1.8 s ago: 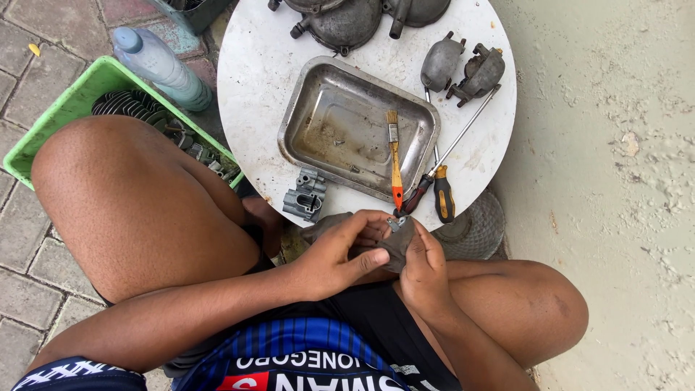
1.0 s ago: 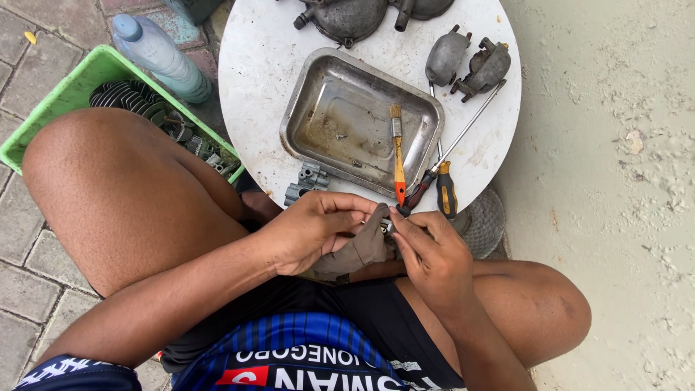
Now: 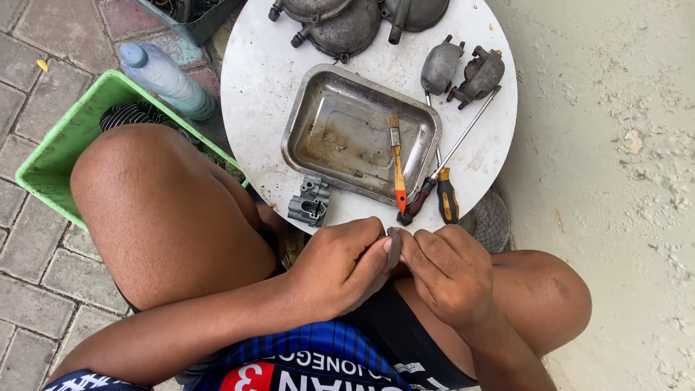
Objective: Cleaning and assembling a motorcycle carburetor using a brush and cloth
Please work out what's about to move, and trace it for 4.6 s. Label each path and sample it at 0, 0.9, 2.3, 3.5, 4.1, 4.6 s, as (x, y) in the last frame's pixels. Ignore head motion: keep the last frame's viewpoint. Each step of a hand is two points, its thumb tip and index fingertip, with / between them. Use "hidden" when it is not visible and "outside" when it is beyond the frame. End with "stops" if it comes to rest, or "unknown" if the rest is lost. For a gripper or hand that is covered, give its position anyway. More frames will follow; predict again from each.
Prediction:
gray-brown cloth rag: (389, 255) (382, 313) (358, 280) (384, 274) (372, 253) (340, 276)
brass choke plunger with spring and metal cap: hidden (393, 280) hidden (382, 253) (433, 213) (381, 241)
left hand: (387, 244)/(364, 262) (367, 265)/(333, 297) (369, 246)/(345, 270) (375, 268)/(363, 271) (358, 242)/(359, 251) (358, 237)/(374, 226)
right hand: (400, 243)/(397, 235) (430, 320)/(417, 305) (372, 268)/(383, 250) (397, 257)/(416, 285) (442, 230)/(428, 236) (379, 257)/(391, 260)

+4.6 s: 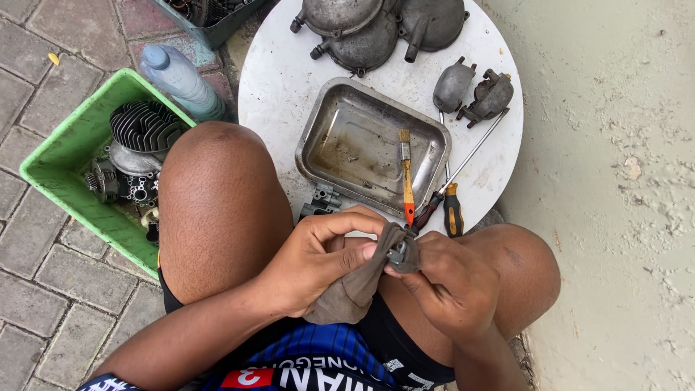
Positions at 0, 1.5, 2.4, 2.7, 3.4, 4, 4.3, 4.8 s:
gray-brown cloth rag: (356, 285) (349, 281) (414, 230) (402, 239) (397, 254) (411, 253) (409, 265) (411, 256)
brass choke plunger with spring and metal cap: (397, 252) (367, 222) (357, 248) (382, 247) hidden hidden hidden hidden
left hand: (376, 247)/(391, 237) (351, 223)/(378, 210) (354, 244)/(371, 243) (378, 253)/(376, 250) (359, 239)/(338, 254) (386, 263)/(399, 248) (388, 266)/(393, 259) (392, 269)/(398, 257)
right hand: (394, 267)/(406, 270) (382, 273)/(374, 228) (478, 272)/(447, 228) (429, 294)/(412, 274) (418, 264)/(406, 238) (427, 249)/(431, 267) (409, 257)/(415, 284) (397, 253)/(400, 261)

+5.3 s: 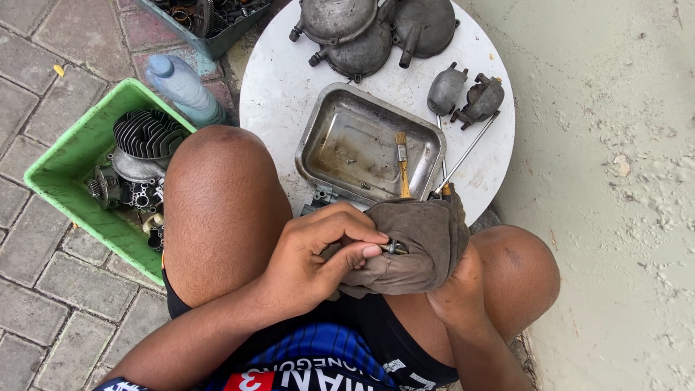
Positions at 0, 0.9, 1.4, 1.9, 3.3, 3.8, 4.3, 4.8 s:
gray-brown cloth rag: (413, 245) (461, 196) (488, 207) (463, 175) stops
gray carburetor body: (319, 202) (319, 202) (319, 202) (319, 202) (334, 249) (345, 247) (347, 258) (350, 261)
brass choke plunger with spring and metal cap: (392, 247) (332, 213) (328, 215) (353, 218) (406, 239) (382, 245) (384, 251) (383, 251)
left hand: (378, 246)/(385, 241) (331, 226)/(325, 215) (326, 227)/(320, 218) (348, 227)/(343, 223) (338, 287)/(336, 224) (348, 280)/(347, 229) (346, 288)/(358, 239) (350, 289)/(362, 246)
right hand: (420, 224)/(425, 217) (521, 179)/(514, 169) (571, 186)/(578, 190) (394, 231)/(376, 206) (418, 251)/(422, 246) (406, 255)/(398, 247) (406, 264)/(393, 258) (402, 262)/(391, 254)

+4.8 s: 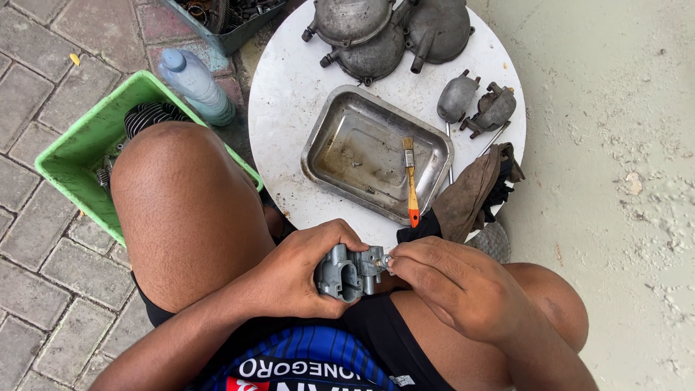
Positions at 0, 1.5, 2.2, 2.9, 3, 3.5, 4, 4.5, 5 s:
gray carburetor body: (349, 272) (331, 246) (312, 225) (312, 232) (311, 229) (313, 235) (313, 230) (319, 226) (318, 223)
brass choke plunger with spring and metal cap: (383, 262) (349, 245) (336, 217) (346, 227) (346, 224) stops
small metal screw: (356, 165) (356, 165) (364, 169) (373, 175) (371, 195) (347, 218) hidden hidden hidden
left hand: (348, 298)/(363, 255) (343, 275)/(337, 224) (323, 250)/(320, 202) (328, 257)/(326, 213) (327, 256)/(324, 213) (330, 260)/(328, 214) (330, 248)/(329, 212) (339, 242)/(333, 210) (339, 240)/(330, 209)
right hand: (401, 274)/(392, 265) (420, 204)/(418, 191) (356, 172)/(357, 164) (380, 179)/(379, 170) (378, 196)/(379, 187) (346, 221)/(354, 218) stops

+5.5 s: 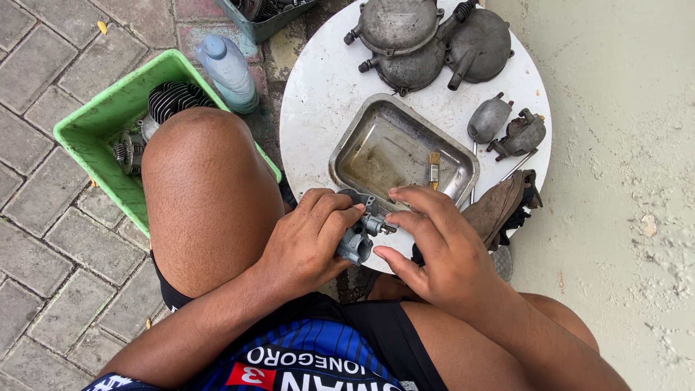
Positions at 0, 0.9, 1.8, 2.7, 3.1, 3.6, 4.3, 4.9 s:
gray carburetor body: (358, 228) (367, 248) (356, 226) (360, 230) (357, 231) (342, 242) (342, 240) (354, 241)
brass choke plunger with spring and metal cap: (384, 226) (391, 254) (403, 235) (406, 241) (403, 241) (380, 261) (372, 254) (386, 270)
left hand: (364, 242)/(361, 211) (363, 239)/(382, 228) (383, 244)/(357, 199) (389, 251)/(362, 203) (385, 250)/(361, 203) (363, 264)/(349, 220) (351, 263)/(354, 218) (367, 275)/(361, 216)
right hand: (379, 238)/(390, 215) (399, 248)/(390, 226) (411, 251)/(416, 236) (409, 252)/(411, 244) (403, 252)/(409, 255) (368, 286)/(370, 283) (396, 293)/(402, 282) (387, 280)/(399, 277)

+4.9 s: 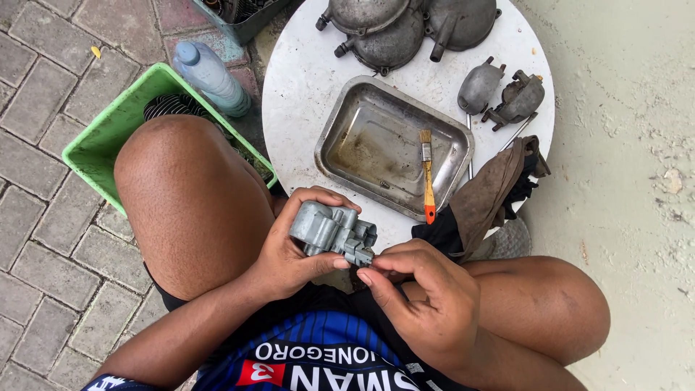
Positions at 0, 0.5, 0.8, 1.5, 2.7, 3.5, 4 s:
gray carburetor body: (330, 231) (331, 223) (329, 216) (328, 213) (320, 208) (327, 235) (327, 228)
brass choke plunger with spring and metal cap: (364, 257) (369, 238) (369, 230) (371, 223) (355, 213) (331, 255) (340, 241)
left hand: (345, 265)/(337, 206) (354, 247)/(338, 198) (352, 240)/(336, 195) (352, 233)/(331, 189) (342, 231)/(325, 187) (321, 268)/(345, 208) (328, 258)/(342, 200)
right hand: (363, 268)/(375, 264) (374, 247)/(380, 248) (370, 241)/(381, 232) (373, 235)/(379, 233) (406, 200)/(406, 194) (386, 186)/(388, 182) (388, 171)/(390, 170)

